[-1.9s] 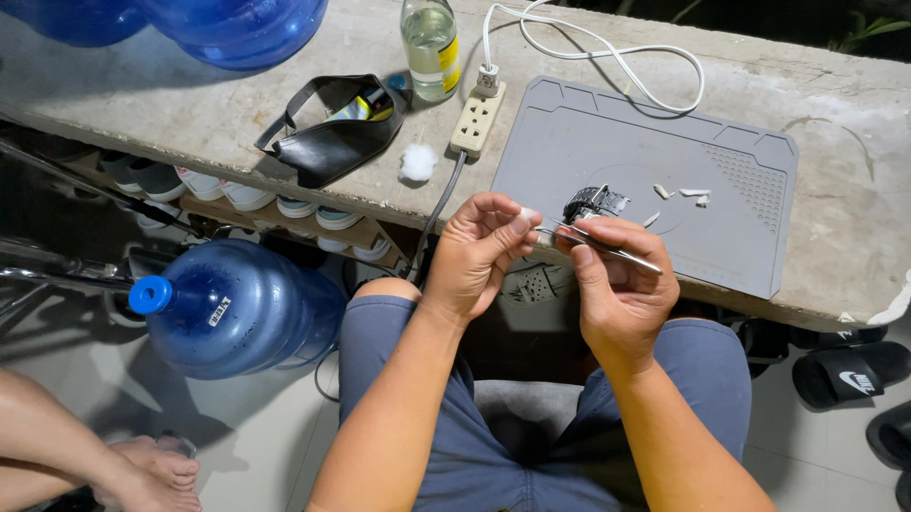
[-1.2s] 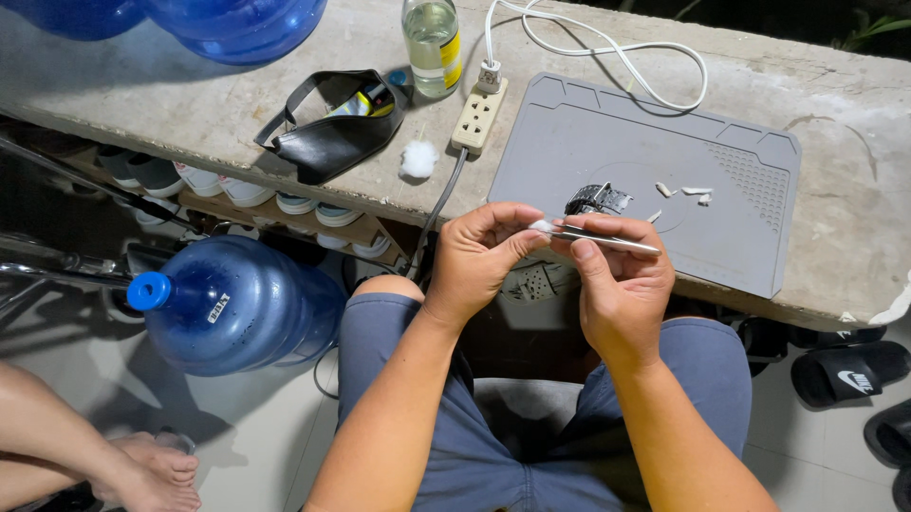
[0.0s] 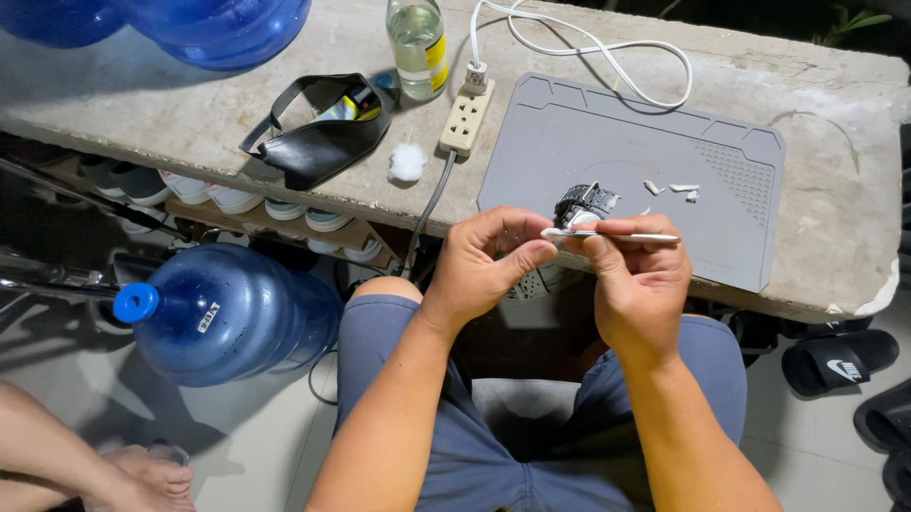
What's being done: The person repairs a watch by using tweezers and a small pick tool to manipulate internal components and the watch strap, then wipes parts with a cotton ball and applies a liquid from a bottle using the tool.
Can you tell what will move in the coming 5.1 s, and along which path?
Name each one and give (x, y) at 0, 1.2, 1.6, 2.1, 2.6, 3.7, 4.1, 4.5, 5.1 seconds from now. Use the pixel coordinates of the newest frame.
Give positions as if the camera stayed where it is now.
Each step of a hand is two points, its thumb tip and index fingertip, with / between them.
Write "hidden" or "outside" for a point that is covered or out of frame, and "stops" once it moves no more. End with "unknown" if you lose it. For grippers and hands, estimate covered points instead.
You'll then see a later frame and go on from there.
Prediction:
metal tweezers: (621, 236) (707, 233) (701, 242) (697, 244) (700, 235) (685, 239) (692, 233) (713, 231) (874, 235)
small white cotton wad: (554, 233) (638, 220) (631, 220) (624, 220) (628, 216) (615, 219) (623, 214) (639, 214) (735, 219)
glass bottle with yellow label: (419, 48) (419, 48) (419, 48) (419, 48) (419, 48) (419, 48) (417, 33) (500, 76) (609, 193)
small silver bottle cap: hidden outside outside outside outside (476, 183) stops
left hand: (556, 249)/(549, 224) (475, 155)/(466, 168) (433, 87)/(421, 46) outside outside (439, 67)/(353, 0) (447, 52)/outside (516, 114)/(502, 15) (567, 226)/(637, 144)
right hand: (591, 236)/(607, 232) (672, 217)/(689, 223) (668, 234)/(688, 233) (663, 233)/(685, 234) (667, 228)/(688, 225) (650, 231)/(668, 228) (666, 228)/(670, 220) (675, 226)/(690, 221) (829, 225)/(866, 226)

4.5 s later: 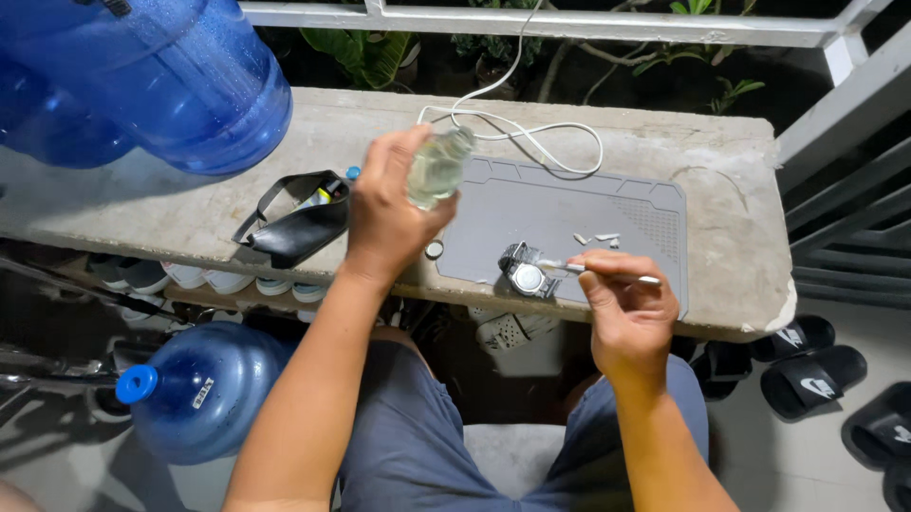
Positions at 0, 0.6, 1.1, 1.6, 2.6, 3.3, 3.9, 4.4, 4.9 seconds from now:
metal tweezers: (608, 273) (683, 269) (635, 267) (624, 265) (658, 269) (642, 269) (635, 273) (628, 272) (607, 278)
small white cotton wad: (551, 265) (596, 265) (572, 273) (560, 273) (581, 265) (585, 266) (586, 269) (580, 271) (560, 280)
glass bottle with yellow label: (436, 168) (523, 254) (525, 265) (518, 267) (498, 259) (335, 152) (379, 151) (381, 161) (381, 161)
small silver bottle cap: (434, 249) (434, 249) (434, 249) (434, 249) (434, 249) (434, 249) (434, 249) (434, 249) (399, 200)
left hand: (451, 194)/(427, 129) (496, 280)/(527, 216) (485, 289)/(528, 229) (467, 286)/(520, 232) (486, 291)/(503, 220) (373, 162)/(318, 135) (407, 168)/(358, 128) (404, 184)/(365, 152) (436, 255)/(457, 241)
right hand: (580, 272)/(590, 267) (653, 264)/(678, 263) (601, 268)/(621, 264) (594, 269)/(611, 265) (631, 261)/(653, 262) (628, 264)/(641, 264) (620, 269)/(633, 268) (613, 267)/(622, 265) (591, 274)/(600, 273)

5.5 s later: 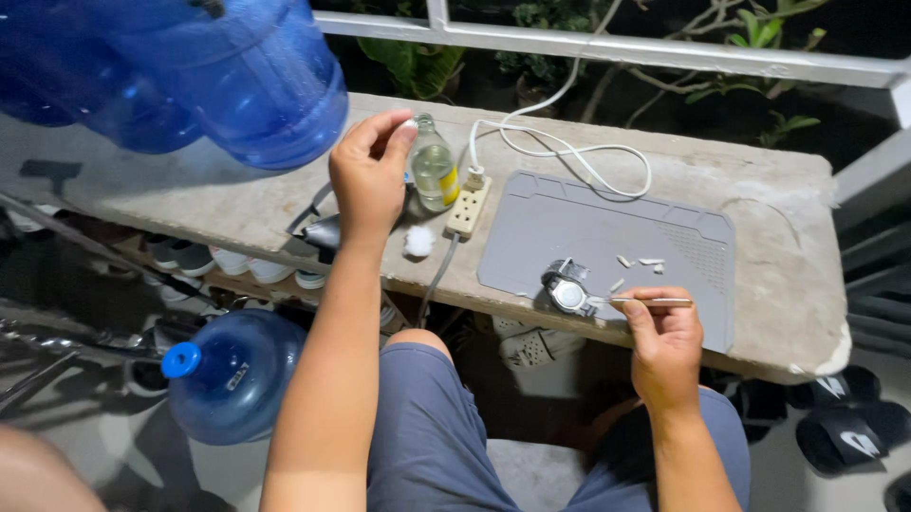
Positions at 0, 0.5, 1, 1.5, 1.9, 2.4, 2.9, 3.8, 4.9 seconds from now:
metal tweezers: (646, 302) (646, 301) (645, 301) (646, 304) (658, 301) (663, 305) (630, 312) (619, 298) (632, 302)
small silver bottle cap: (408, 127) (426, 121) stops
left hand: (411, 130)/(408, 117) (422, 109)/(427, 114) (421, 116)/(436, 114) (406, 93)/(426, 105) (533, 271)/(534, 224) (571, 320)/(550, 297) (580, 327)/(560, 299) (575, 319)/(564, 292) (573, 319)/(562, 291)
right hand: (629, 300)/(639, 295) (630, 300)/(641, 297) (628, 300)/(638, 298) (629, 302)/(640, 299) (646, 298)/(654, 294) (650, 300)/(658, 298) (609, 302)/(625, 308) (599, 293)/(608, 293) (612, 295)/(622, 297)

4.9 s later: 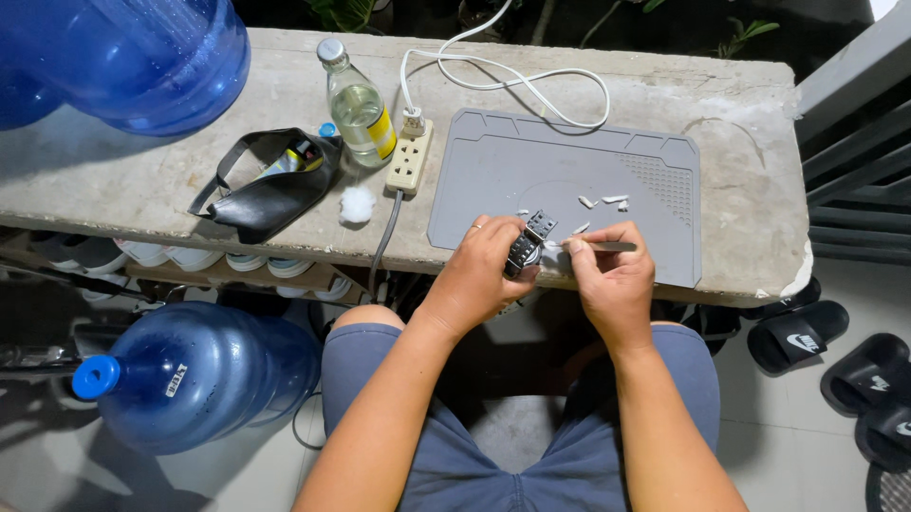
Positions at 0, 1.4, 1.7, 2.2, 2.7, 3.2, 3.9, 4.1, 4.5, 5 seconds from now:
metal tweezers: (596, 246) (587, 248) (585, 249) (582, 248) (577, 251) (561, 251) (579, 249) (600, 246) (580, 247) (581, 245)
right hand: (574, 241)/(585, 242) (567, 244)/(575, 244) (565, 245)/(574, 244) (561, 242)/(569, 242) (551, 243)/(557, 242) (545, 242)/(548, 246) (556, 245)/(563, 242) (580, 243)/(589, 242) (557, 242)/(563, 238) (561, 240)/(566, 238)

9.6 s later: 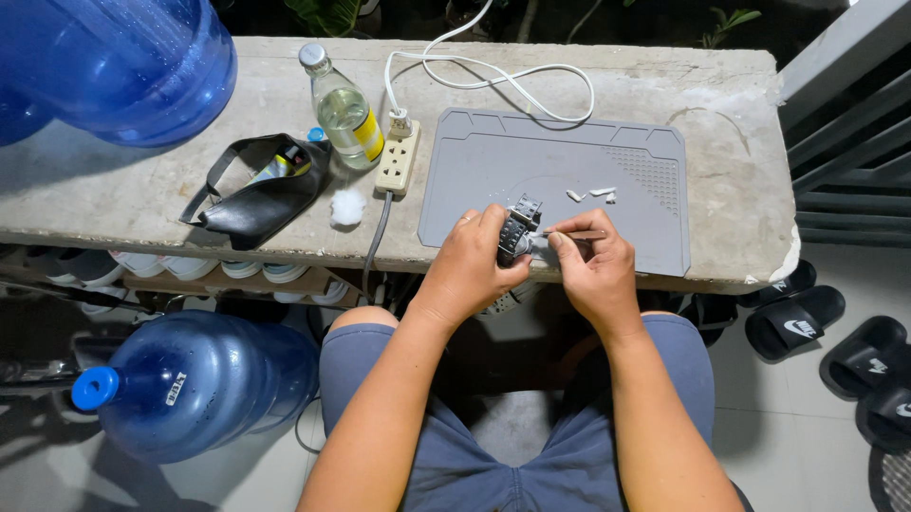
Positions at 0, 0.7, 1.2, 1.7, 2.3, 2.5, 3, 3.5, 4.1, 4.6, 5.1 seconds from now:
metal tweezers: (574, 235) (580, 232) (572, 233) (579, 239) (574, 244) (592, 243) (608, 233) (556, 249) (545, 244) stops
small white cotton wad: (538, 240) (542, 239) (536, 242) (538, 247) (535, 250) (546, 249) (558, 232) (519, 244) hidden hidden (512, 238)
metal wristwatch: (518, 232) (518, 235) (516, 239) (513, 244) (511, 241) (510, 243) (495, 234) (491, 228) (508, 217) stops
left hand: (525, 261)/(505, 226) (523, 263)/(505, 228) (522, 266)/(508, 228) (525, 268)/(513, 224) (517, 269)/(508, 219) (517, 268)/(507, 222) (509, 221)/(509, 202) (480, 210)/(492, 188) (502, 235)/(507, 201) (515, 269)/(497, 230) (514, 270)/(498, 226)
right hand: (552, 232)/(556, 230) (557, 229)/(562, 228) (555, 233)/(559, 231) (556, 239)/(564, 236) (550, 245)/(555, 240) (565, 244)/(572, 240) (589, 228)/(597, 229) (536, 245)/(540, 240) (525, 241)/(529, 239) stops

